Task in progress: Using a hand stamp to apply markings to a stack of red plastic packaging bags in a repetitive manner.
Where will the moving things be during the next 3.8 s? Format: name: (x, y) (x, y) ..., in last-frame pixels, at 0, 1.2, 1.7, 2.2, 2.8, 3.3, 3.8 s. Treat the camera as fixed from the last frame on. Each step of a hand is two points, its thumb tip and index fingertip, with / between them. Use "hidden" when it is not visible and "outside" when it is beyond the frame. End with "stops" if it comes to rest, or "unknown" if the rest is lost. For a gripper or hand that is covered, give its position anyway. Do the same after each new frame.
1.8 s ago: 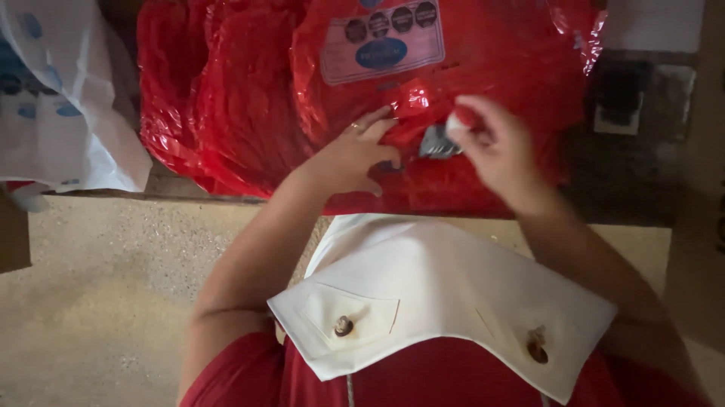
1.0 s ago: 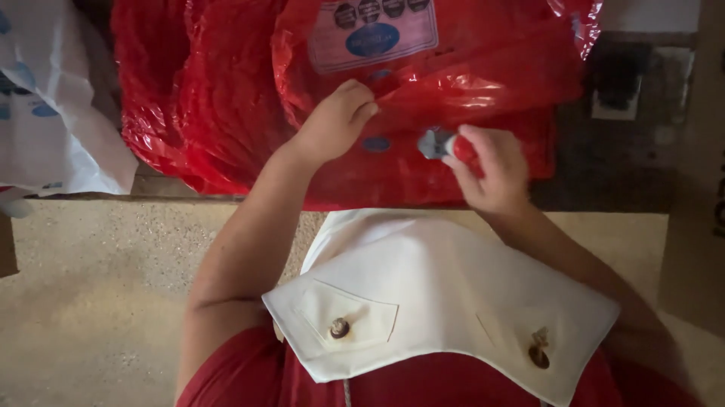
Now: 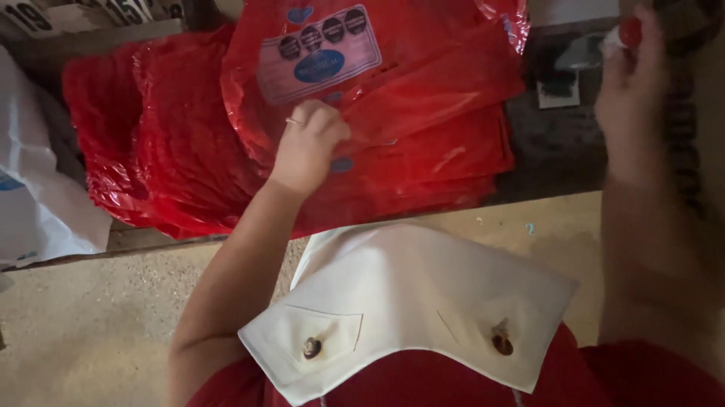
hand stamp with red and white handle: (603, 47) (391, 160) (456, 110) (411, 167) (405, 115) (431, 152) (379, 138)
left hand: (339, 140)/(342, 135) (334, 141)/(332, 137) (343, 195)/(344, 168) (333, 149)/(334, 149) (338, 194)/(339, 167) (329, 155)/(329, 161) (330, 165)/(331, 149)
right hand: (616, 47)/(638, 9) (395, 171)/(402, 138) (476, 106)/(490, 67) (420, 170)/(426, 136) (416, 111)/(422, 75) (452, 150)/(457, 116) (387, 138)/(388, 109)

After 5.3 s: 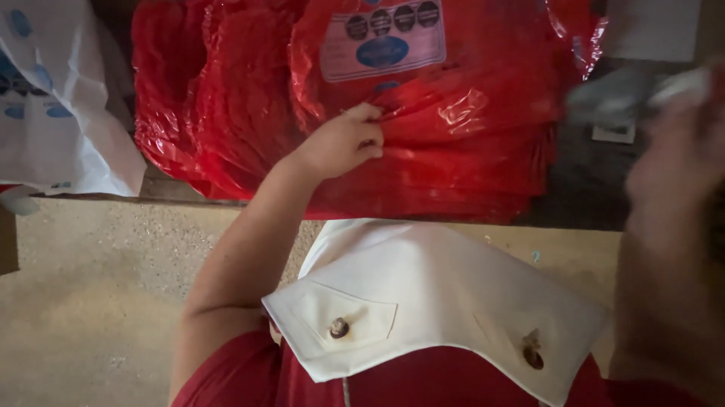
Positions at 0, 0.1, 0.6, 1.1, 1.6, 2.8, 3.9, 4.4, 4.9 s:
hand stamp with red and white handle: (640, 95) (547, 139) (432, 148) (537, 125) (428, 157) (464, 119) (654, 70) (438, 146) (398, 138)
left hand: (379, 151)/(376, 151) (378, 140)/(374, 141) (375, 144)/(381, 145) (384, 164)/(381, 149) (383, 139)/(383, 133) (372, 180)/(381, 156) (377, 122)/(368, 130) (366, 107)/(363, 116) (372, 140)/(369, 122)
right hand: (681, 91)/(688, 78) (581, 134)/(602, 108) (434, 156)/(443, 127) (562, 124)/(592, 93) (428, 169)/(437, 142) (480, 113)/(489, 86) (671, 72)/(708, 38) (446, 152)/(457, 125) (396, 144)/(403, 119)

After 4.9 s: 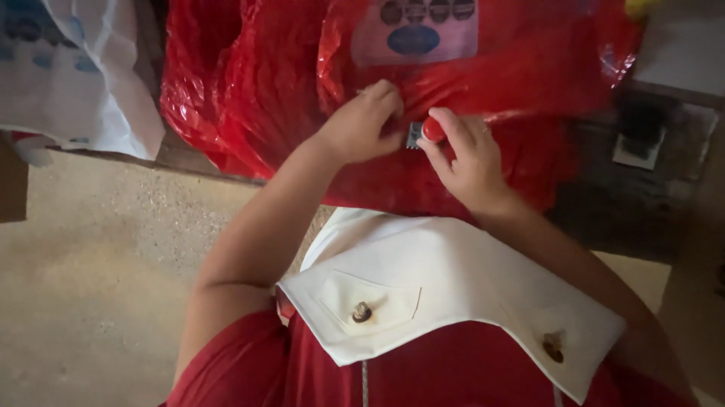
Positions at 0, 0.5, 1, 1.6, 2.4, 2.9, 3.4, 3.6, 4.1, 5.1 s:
hand stamp with red and white handle: (425, 132) (554, 116) (521, 145) (430, 148) (475, 164) (449, 145) outside (706, 114) (690, 105) (497, 123)
left hand: (397, 133)/(395, 114) (376, 121)/(380, 119) (372, 150)/(374, 138) (375, 132)/(381, 128) (393, 126)/(388, 125) (386, 136)/(384, 114) (384, 132)/(389, 137) (386, 152)/(389, 135) (386, 157)/(379, 144) (384, 166)/(389, 146)
right hand: (422, 138)/(433, 113) (590, 120)/(615, 91) (543, 151)/(563, 125) (431, 153)/(442, 131) (481, 168)/(500, 135) (454, 152)/(465, 125) outside (720, 122)/outside (708, 103)/(720, 96) (509, 123)/(534, 88)

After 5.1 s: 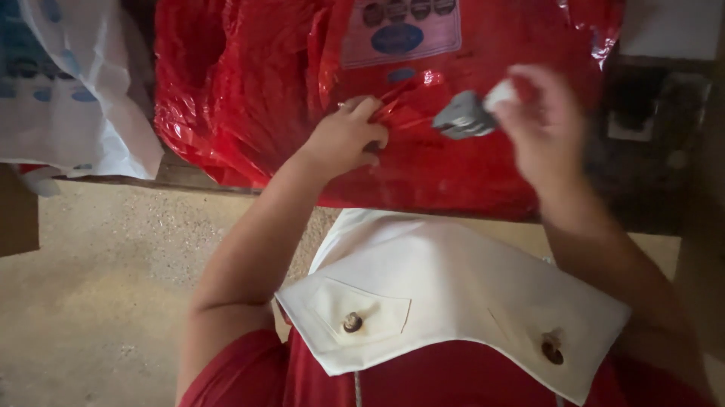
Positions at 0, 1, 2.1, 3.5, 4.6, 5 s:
hand stamp with red and white handle: (480, 109) (472, 118) (426, 147) (688, 61) (421, 137) (528, 106)
left hand: (377, 164)/(380, 144) (378, 126)/(374, 120) (376, 120)/(373, 116) (372, 159)/(377, 138) (370, 125)/(369, 116) (374, 155)/(377, 136)
right hand: (493, 107)/(513, 70) (486, 114)/(501, 83) (427, 161)/(435, 135) (699, 65)/outside (422, 144)/(430, 117) (550, 99)/(578, 63)

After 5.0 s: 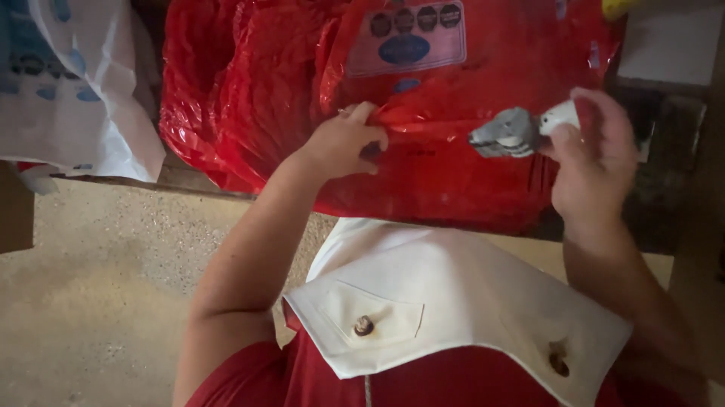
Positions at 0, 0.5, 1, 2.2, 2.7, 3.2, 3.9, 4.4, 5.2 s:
hand stamp with red and white handle: (530, 128) (450, 165) (474, 119) (692, 85) (436, 154) (490, 123) (466, 168) (464, 126) (674, 101)
left hand: (376, 166)/(379, 149) (374, 124)/(375, 127) (368, 131)/(372, 119) (379, 156)/(377, 152) (375, 127)/(373, 124) (371, 131)/(370, 130) (380, 136)/(376, 129) (378, 141)/(372, 127) (380, 164)/(377, 150)
right hand: (552, 122)/(580, 90) (456, 176)/(472, 150) (490, 115)/(505, 82) (721, 87)/outside (439, 168)/(448, 137) (502, 124)/(525, 90) (470, 173)/(484, 139) (475, 122)/(490, 92) (692, 103)/(722, 70)

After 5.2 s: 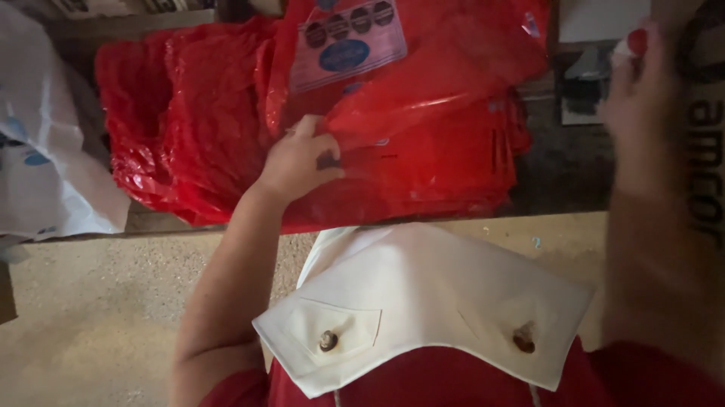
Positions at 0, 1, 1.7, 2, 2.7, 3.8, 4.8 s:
hand stamp with red and white handle: (609, 57) (380, 156) (458, 130) (390, 164) (597, 60) (620, 42) (433, 101)
left hand: (339, 172)/(334, 158) (329, 142)/(326, 138) (341, 165)/(337, 156) (331, 140)/(327, 138) (316, 144)/(317, 142) (333, 178)/(331, 165) (337, 179)/(336, 163)
right hand: (626, 55)/(647, 18) (387, 170)/(389, 141) (476, 127)/(489, 90) (396, 178)/(397, 146) (627, 64)/(662, 30) (637, 37)/(652, 27) (440, 99)/(457, 59)

